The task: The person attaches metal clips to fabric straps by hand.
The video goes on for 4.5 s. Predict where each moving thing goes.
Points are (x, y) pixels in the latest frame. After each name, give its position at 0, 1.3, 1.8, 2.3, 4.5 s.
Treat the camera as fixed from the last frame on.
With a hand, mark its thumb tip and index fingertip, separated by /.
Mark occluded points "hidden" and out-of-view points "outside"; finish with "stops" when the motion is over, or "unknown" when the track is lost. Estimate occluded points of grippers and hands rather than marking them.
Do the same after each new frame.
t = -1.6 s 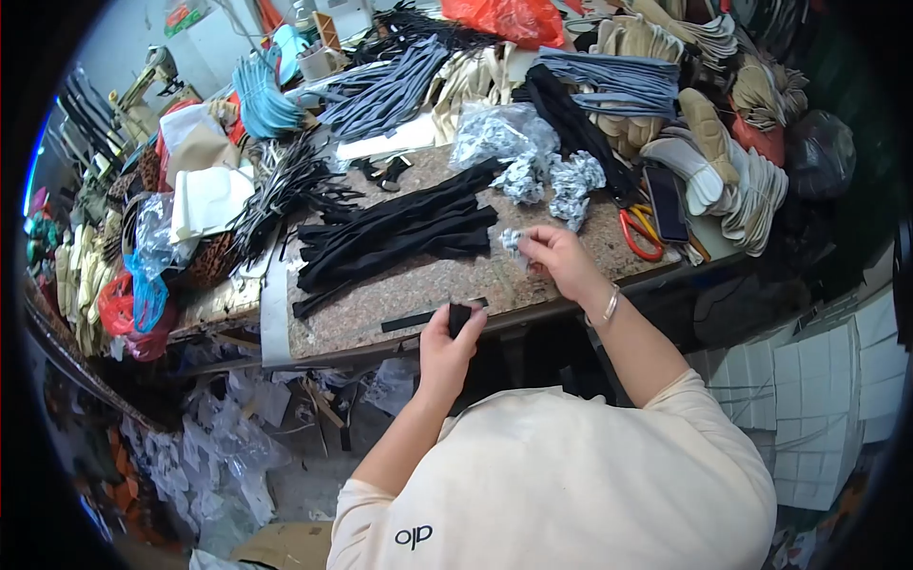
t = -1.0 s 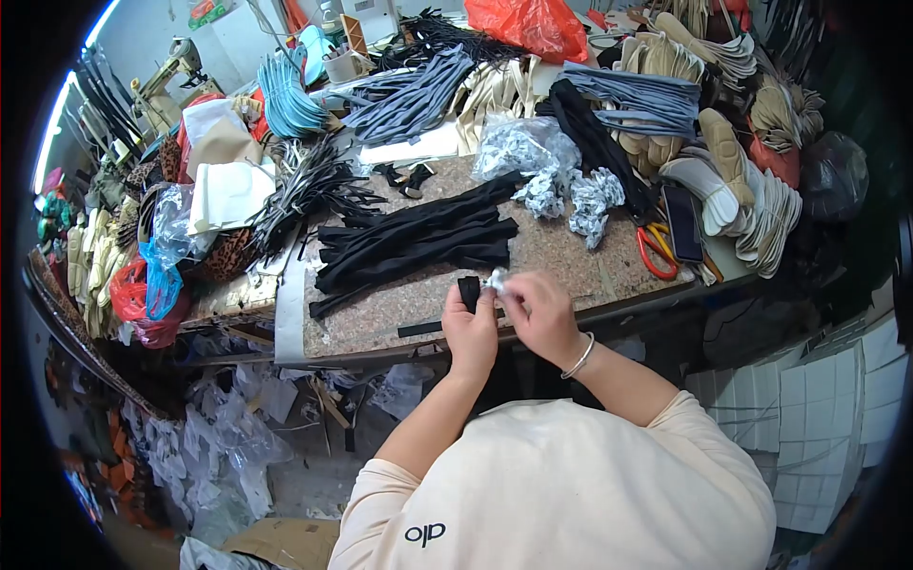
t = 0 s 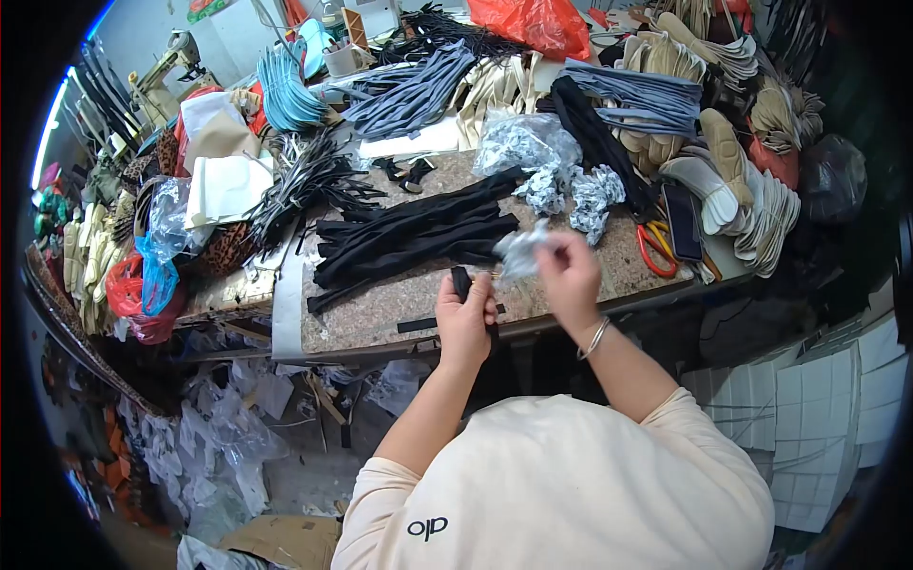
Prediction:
black fabric strap: (462, 285) (498, 326) (504, 330) (506, 334) (510, 311)
crumpled white paper wrapper: (521, 252) (578, 224) stops
left hand: (482, 278)/(477, 281) (522, 315)/(519, 279) (516, 331)/(524, 292) (514, 331)/(526, 296) (515, 323)/(512, 321)
right hand: (542, 251)/(545, 244) (532, 285)/(519, 292) (536, 298)/(523, 307) (539, 293)/(528, 304) (531, 299)/(523, 308)

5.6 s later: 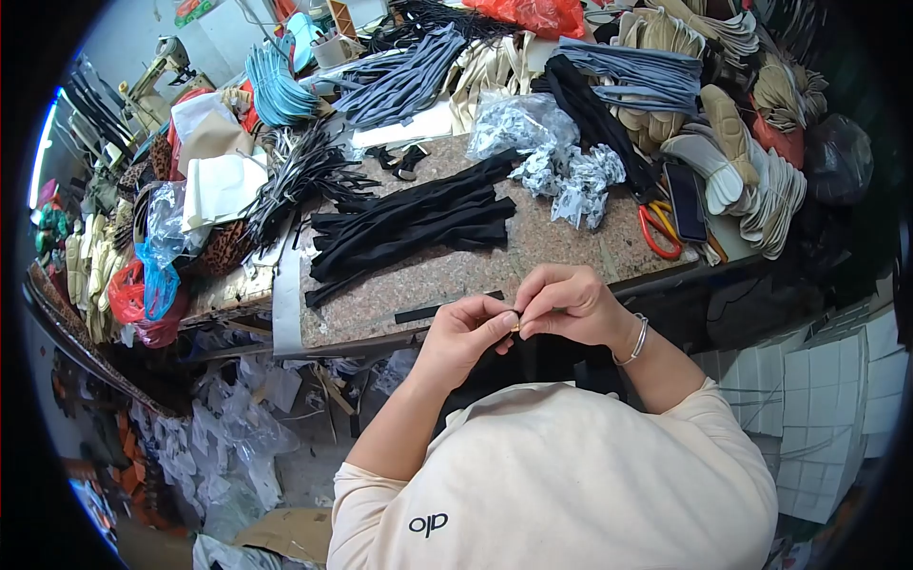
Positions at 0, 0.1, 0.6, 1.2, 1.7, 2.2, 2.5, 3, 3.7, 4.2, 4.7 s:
black fabric strap: (512, 319) (512, 314) (518, 311) (487, 340) (511, 328) (519, 336) (514, 340) (508, 342) (513, 340) (511, 345) hidden
small gold metal clip: (515, 326) (515, 321) (518, 318) (509, 321) (536, 324) (542, 335) (537, 338) (529, 340) (535, 339) (531, 345) hidden
left hand: (512, 320)/(515, 319) (511, 315)/(515, 314) (513, 316)/(520, 309) (508, 329)/(510, 312) (533, 335)/(528, 317) (542, 342)/(539, 326) (535, 345)/(531, 330) (528, 347)/(524, 332) stops
right hand: (523, 334)/(529, 329) (524, 330)/(529, 325) (524, 329)/(530, 324) (517, 324)/(525, 320) (548, 320)/(550, 310) (658, 237)/(658, 224) (687, 185)/(680, 173) (695, 178)/(688, 165) (712, 226)/(712, 216) (713, 205)/(711, 195) (694, 189)/(688, 178)

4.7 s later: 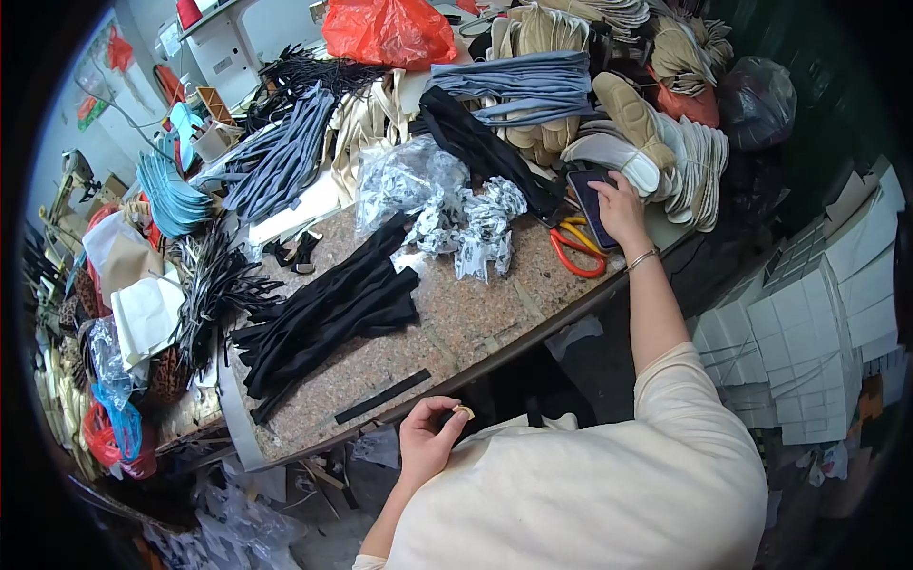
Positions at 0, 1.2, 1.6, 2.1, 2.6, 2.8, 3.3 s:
black fabric strap: hidden (342, 393) (340, 407) (394, 431) stops
small gold metal clip: hidden (348, 372) (350, 387) (401, 423) (400, 422) (400, 422) (409, 425)
right hand: (606, 193)/(597, 182) (619, 223)/(622, 198) (606, 227)/(611, 211) (412, 423)/(400, 418) (414, 423)/(405, 422) (412, 423)/(403, 423) (434, 399)/(425, 395)

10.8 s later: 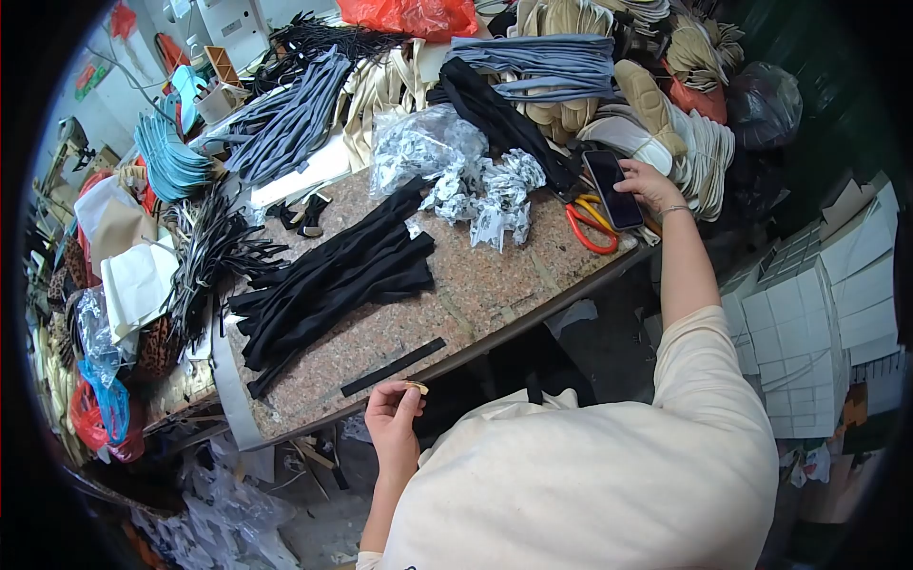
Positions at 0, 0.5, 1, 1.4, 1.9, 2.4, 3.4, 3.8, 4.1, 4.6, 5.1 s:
black fabric strap: hidden hidden hidden (367, 361) hidden hidden hidden (600, 332) (468, 371) (461, 398) (460, 394)
small gold metal clip: (418, 388) (419, 388) (421, 387) (417, 344) hidden hidden hidden (650, 332) (483, 359) (455, 384) (457, 379)
left hand: (415, 392)/(407, 385) (415, 393)/(408, 387) (416, 391)/(410, 385) (421, 363)/(403, 283) (488, 274)/(496, 194) (571, 208)/(588, 158) (627, 170)/(646, 155) (629, 353)/(648, 308) (489, 372)/(483, 357) (451, 392)/(442, 381) (453, 385)/(446, 375)
right hand: (619, 187)/(615, 166) (616, 184)/(617, 160) (628, 170)/(627, 178) (635, 175)/(627, 177) (628, 201)/(623, 196) (647, 197)/(642, 192) (662, 186)/(660, 180) (632, 205)/(629, 193) (498, 370)/(490, 352) (612, 239)/(611, 233) (634, 226)/(633, 214)

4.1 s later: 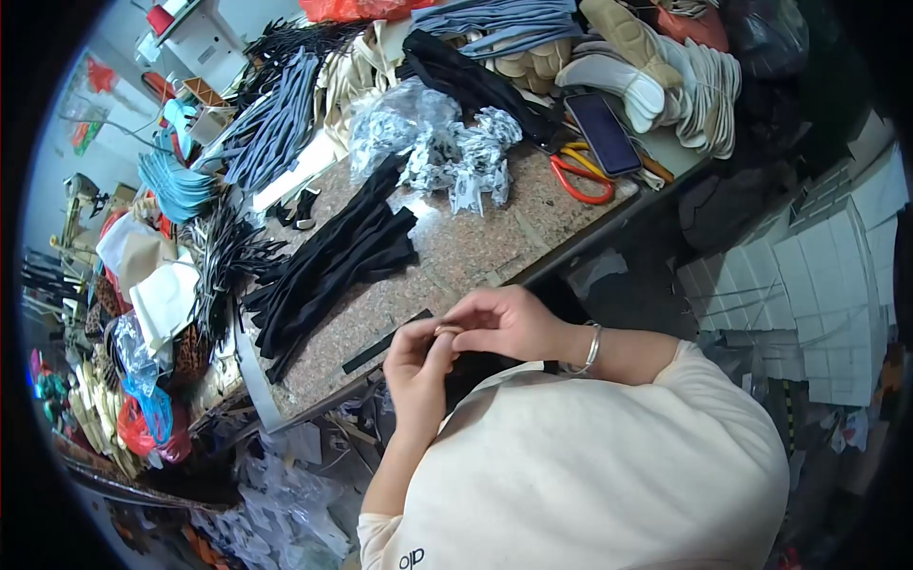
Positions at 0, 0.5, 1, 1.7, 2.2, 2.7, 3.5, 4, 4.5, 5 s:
black fabric strap: (432, 343) (438, 370) (438, 366) (416, 349) (419, 337) (425, 345) (424, 351) (441, 355) (449, 359) (335, 337)
small gold metal clip: (448, 331) (432, 356) (434, 350) (418, 356) (420, 333) (426, 341) (425, 352) (431, 337) (441, 350) (275, 287)
left hand: (456, 343)/(450, 328) (428, 364)/(419, 354) (430, 357)/(424, 347) (420, 363)/(406, 359) (425, 360)/(420, 353) (423, 353)/(420, 344) (427, 358)/(425, 351) (435, 355)/(429, 346) (446, 357)/(439, 352) (269, 296)/(274, 281)
right hand: (462, 342)/(452, 323) (596, 189)/(594, 182) (629, 172)/(625, 159) (430, 349)/(420, 338) (431, 347)/(423, 346) (440, 349)/(436, 352) (439, 361)/(430, 355) (448, 341)/(441, 342) (456, 352)/(444, 354) (387, 337)/(363, 320)

